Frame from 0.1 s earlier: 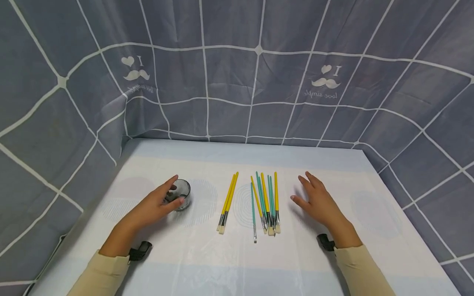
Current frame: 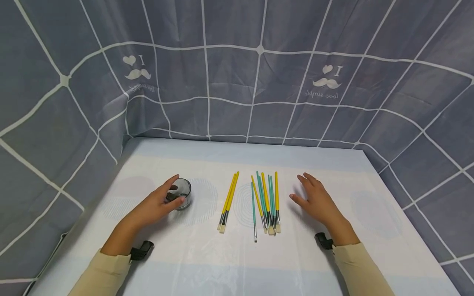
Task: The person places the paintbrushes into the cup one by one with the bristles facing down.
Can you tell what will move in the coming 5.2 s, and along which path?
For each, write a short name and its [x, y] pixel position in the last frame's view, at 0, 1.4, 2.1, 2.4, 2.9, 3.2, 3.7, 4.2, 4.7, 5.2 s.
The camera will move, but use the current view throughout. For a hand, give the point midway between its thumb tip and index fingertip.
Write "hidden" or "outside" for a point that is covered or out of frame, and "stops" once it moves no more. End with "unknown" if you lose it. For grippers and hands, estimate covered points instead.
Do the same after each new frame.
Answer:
yellow flat paintbrush: [277, 201] [277, 201] [277, 201] [277, 201] [278, 200] [279, 201] [281, 201] [281, 200] [278, 197] [267, 188]
right hand: [293, 187] [276, 185] [274, 185] [273, 185] [273, 184] [273, 185] [275, 185] [275, 184] [271, 178] [261, 169]

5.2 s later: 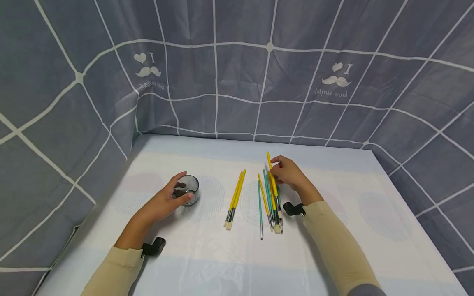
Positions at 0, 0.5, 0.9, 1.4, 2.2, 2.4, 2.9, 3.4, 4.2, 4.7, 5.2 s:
yellow flat paintbrush: [274, 185] [262, 180] [253, 176] [238, 172] [220, 161] [217, 160] [209, 154] [199, 153] [193, 167] stops
right hand: [268, 166] [256, 161] [247, 156] [234, 151] [217, 140] [214, 139] [207, 134] [199, 134] [191, 151] [190, 155] [202, 155]

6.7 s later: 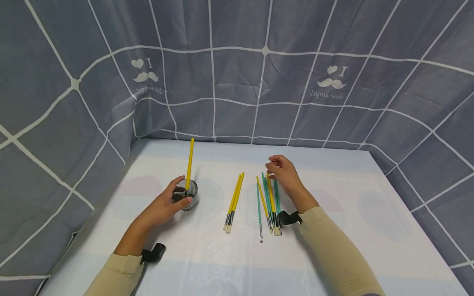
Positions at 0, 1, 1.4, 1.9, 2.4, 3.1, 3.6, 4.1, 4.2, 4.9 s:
teal paintbrush: [278, 206] [278, 206] [276, 202] [282, 202] [283, 202] [283, 199] [266, 190] [241, 186] [237, 184] [219, 174]
right hand: [265, 162] [274, 182] [275, 183] [275, 184] [276, 183] [275, 176] [260, 165] [238, 159] [234, 157] [218, 146]

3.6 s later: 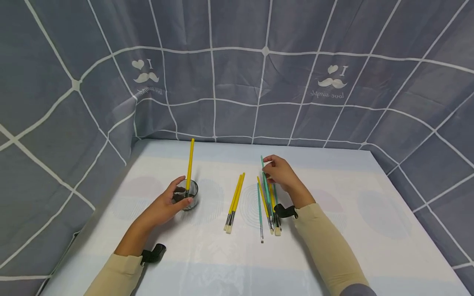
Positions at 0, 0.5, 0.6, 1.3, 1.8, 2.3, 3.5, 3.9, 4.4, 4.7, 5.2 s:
teal paintbrush: [267, 190] [242, 186] [238, 184] [219, 174] [209, 163] [202, 160] [194, 175] stops
right hand: [260, 165] [238, 159] [234, 157] [218, 147] [210, 137] [204, 137] [194, 157] [200, 159] [230, 158] [246, 158] [263, 163]

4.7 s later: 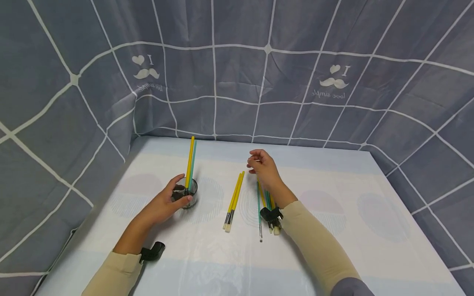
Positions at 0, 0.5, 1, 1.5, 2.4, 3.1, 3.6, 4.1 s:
right hand: [246, 157] [263, 163] [273, 176] [274, 183] stops

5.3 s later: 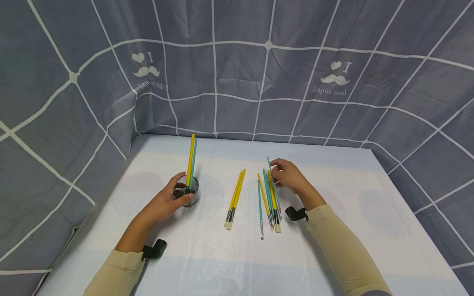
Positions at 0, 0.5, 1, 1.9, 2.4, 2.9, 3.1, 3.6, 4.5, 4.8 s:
thin teal paintbrush: [275, 187] [267, 184] [257, 183] [232, 174] [218, 165] [205, 157] [203, 155] [197, 166] [193, 172] [193, 172]
right hand: [268, 168] [259, 165] [249, 163] [228, 153] [217, 145] [206, 138] [203, 137] [196, 147] [197, 157] [210, 156]

